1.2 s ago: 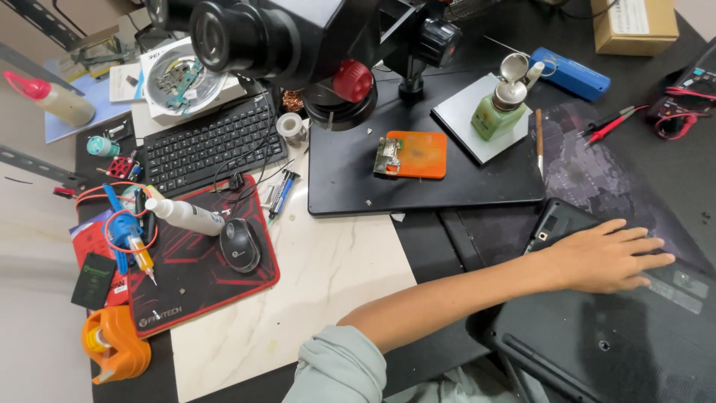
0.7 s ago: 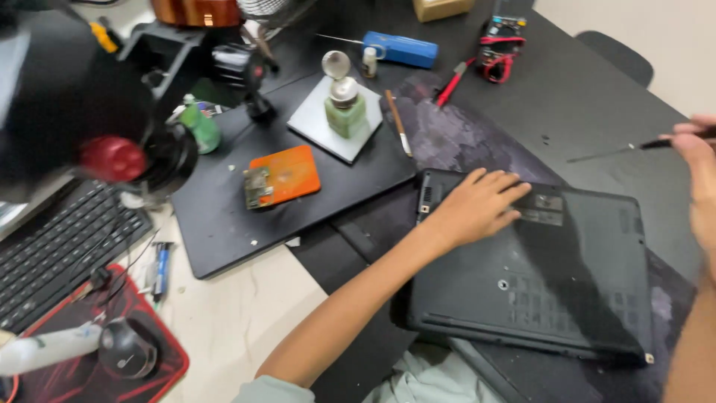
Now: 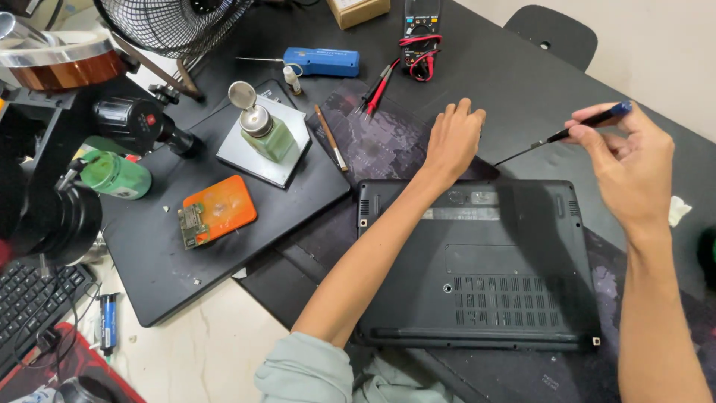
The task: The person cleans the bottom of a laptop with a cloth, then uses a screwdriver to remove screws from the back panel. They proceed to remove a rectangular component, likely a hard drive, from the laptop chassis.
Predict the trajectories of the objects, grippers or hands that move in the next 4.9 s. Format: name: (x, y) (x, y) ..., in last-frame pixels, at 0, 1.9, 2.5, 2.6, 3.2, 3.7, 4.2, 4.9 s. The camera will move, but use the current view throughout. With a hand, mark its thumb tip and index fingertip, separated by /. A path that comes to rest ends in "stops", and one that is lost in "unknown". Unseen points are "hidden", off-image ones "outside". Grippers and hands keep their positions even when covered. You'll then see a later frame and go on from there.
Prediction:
black screwdriver with blue cap: (563, 134) (510, 143) (504, 147) (503, 145) (492, 136) (438, 137) (418, 133) (419, 148)
left hand: (473, 128)/(476, 122) (416, 189)/(420, 180) (409, 186)/(416, 178) (408, 182)/(416, 176) (411, 189)/(417, 173) (385, 167)/(392, 144) (399, 177)/(399, 147) (413, 192)/(413, 170)
right hand: (576, 125)/(580, 119) (552, 146)/(534, 142) (523, 138)/(530, 133) (521, 133)/(532, 136) (510, 123)/(530, 101) (449, 129)/(478, 106) (429, 117)/(450, 95) (422, 131)/(455, 110)

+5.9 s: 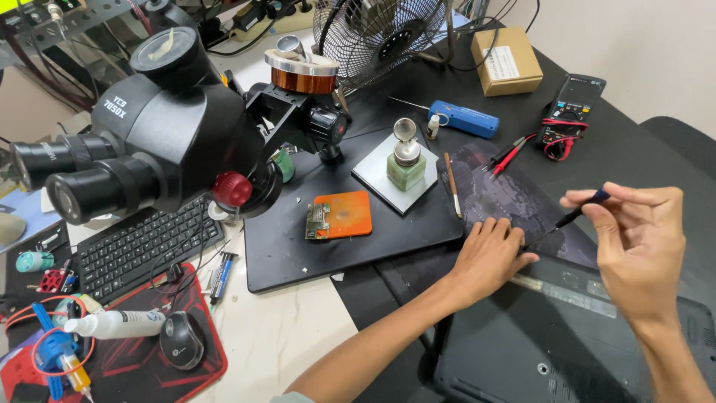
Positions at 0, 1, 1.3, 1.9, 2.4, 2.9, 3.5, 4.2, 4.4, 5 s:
black laptop with vented underside: (571, 339) (570, 344) (570, 342) (566, 342) (570, 356) (571, 345) (573, 342) (566, 354) stops
black screwdriver with blue cap: (568, 218) (567, 224) (560, 222) (558, 218) (559, 219) (576, 219) (623, 220) (709, 224) (697, 225) (590, 230)
left hand: (535, 259)/(518, 242) (536, 262)/(515, 245) (535, 259)/(514, 245) (534, 258)/(512, 244) (522, 266)/(512, 245) (521, 265)/(508, 231) (485, 238)/(491, 219) (530, 273)/(507, 244) (528, 271)/(511, 246) (519, 276)/(513, 248)
right hand: (588, 206)/(615, 190) (578, 214)/(618, 204) (576, 214)/(606, 199) (577, 210)/(602, 194) (562, 217)/(594, 201) (577, 208)/(629, 200) (648, 218)/(704, 210) outside outside (601, 234)/(645, 217)

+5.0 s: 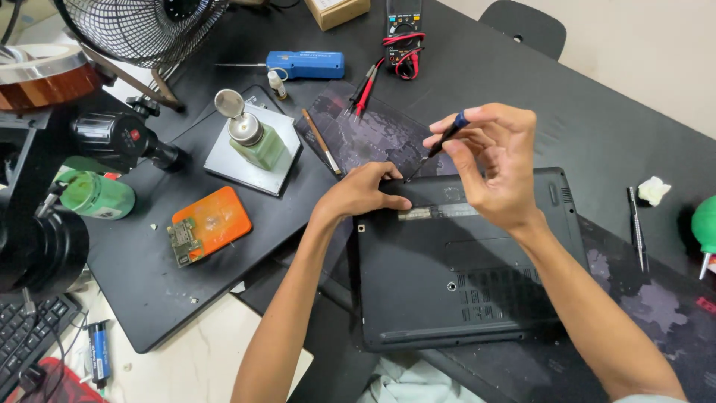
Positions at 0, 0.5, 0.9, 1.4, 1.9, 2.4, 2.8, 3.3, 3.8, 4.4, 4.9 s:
black screwdriver with blue cap: (437, 147) (421, 149) (422, 148) (579, 128) (665, 128) (650, 135) (647, 134) (617, 132) (532, 145) (529, 140) (530, 138)
left hand: (409, 208)/(398, 181) (408, 206)/(398, 179) (403, 206)/(397, 182) (399, 183)/(404, 179) (447, 191)/(432, 174) (557, 204)/(550, 174) (554, 204)/(549, 170) (475, 211)/(471, 177) (471, 209)/(465, 175) (467, 205)/(466, 176) (466, 135)/(474, 128)
right hand: (449, 146)/(476, 116) (432, 147)/(455, 115) (435, 145)/(460, 117) (601, 124)/(663, 103) (684, 123)/outside (658, 129)/(710, 103) (661, 127)/(709, 100) (635, 128)/(700, 96) (535, 142)/(580, 117) (533, 125)/(569, 105) (532, 128)/(570, 106)

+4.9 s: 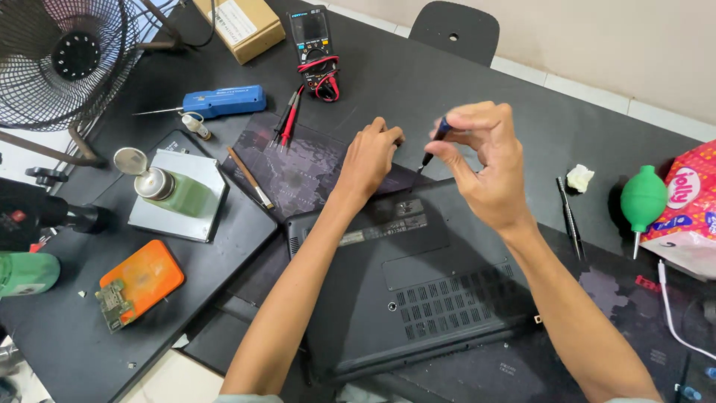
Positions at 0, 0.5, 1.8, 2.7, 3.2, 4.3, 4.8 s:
black screwdriver with blue cap: (430, 154) (427, 158) (427, 156) (436, 143) (504, 112) (405, 187) (405, 187)
green pump bottle with metal lid: (178, 194) (178, 194) (178, 194) (178, 194) (178, 194) (178, 194) (157, 146)
silver optical disc drive: (179, 196) (179, 196) (179, 196) (179, 196) (179, 196) (179, 196) (192, 209)
left hand: (394, 147)/(400, 139) (359, 179)/(352, 172) (287, 223)/(282, 222) (315, 225)/(314, 215) (388, 143)/(387, 135) (225, 233)/(137, 214) (205, 250)/(131, 225)
right hand: (431, 144)/(457, 120) (429, 143)/(455, 123) (435, 145)/(462, 126) (452, 144)/(487, 116) (517, 110)/(561, 67) (169, 230)/(166, 165) (142, 176)/(149, 137)

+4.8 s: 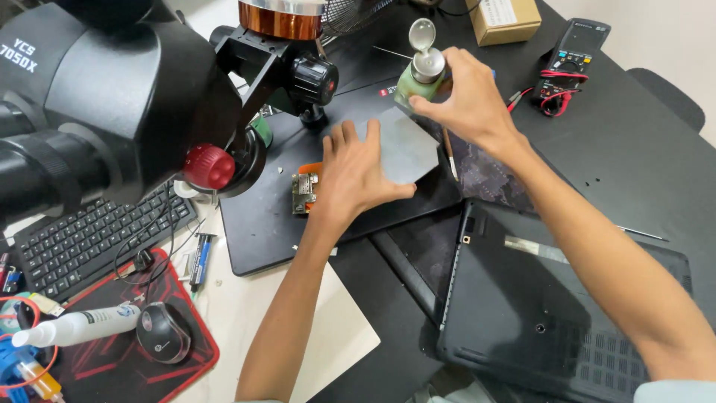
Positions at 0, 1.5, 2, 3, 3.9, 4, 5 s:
black laptop with vented underside: (565, 313) (569, 322) (562, 323) (572, 318) (580, 318) stops
green pump bottle with metal lid: (420, 83) (385, 103) stops
silver optical disc drive: (397, 148) (417, 240) (408, 256) (412, 272) (436, 276) (436, 278) (458, 289)
left hand: (407, 187)/(367, 133) (378, 244)/(383, 244) (367, 262)/(377, 260) (371, 276)/(381, 274) (417, 296)/(406, 256) (421, 303)/(405, 257) (474, 346)/(446, 275)
right hand: (410, 100)/(435, 72) (508, 222)/(514, 210) (484, 219)/(509, 221) (504, 204)/(521, 221) (513, 199)/(528, 218) stops

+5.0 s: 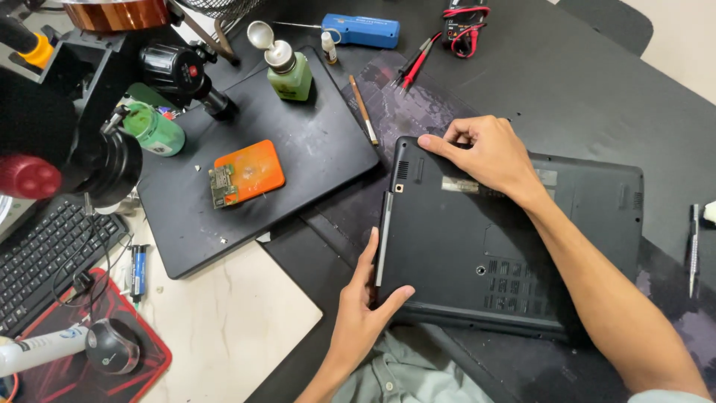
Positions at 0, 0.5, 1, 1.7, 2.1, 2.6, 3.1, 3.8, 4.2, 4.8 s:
black laptop with vented underside: (510, 244) (508, 246) (496, 267) (498, 240) (502, 244) (515, 234) stops
black screwdriver with blue cap: (544, 155) (544, 155) (544, 155) (559, 142) (581, 132) (663, 91) (624, 94) (614, 101) (565, 129) (665, 113)
left hand: (409, 290)/(375, 230) (400, 281)/(378, 229) (406, 309)/(377, 239) (400, 294)/(384, 235) (405, 287)/(387, 238) (444, 234)/(438, 203) (461, 169)/(464, 161) (459, 170)/(463, 159) (462, 170)/(462, 168) (461, 173)/(464, 166)
right hand: (423, 141)/(444, 152) (422, 149)/(443, 155) (443, 187)/(447, 158) (558, 150)/(554, 145) (567, 145)/(570, 133) (667, 94)/(678, 81) (638, 100)/(653, 86) (631, 107)/(642, 93) (582, 133)/(588, 118) (685, 116)/(712, 93)

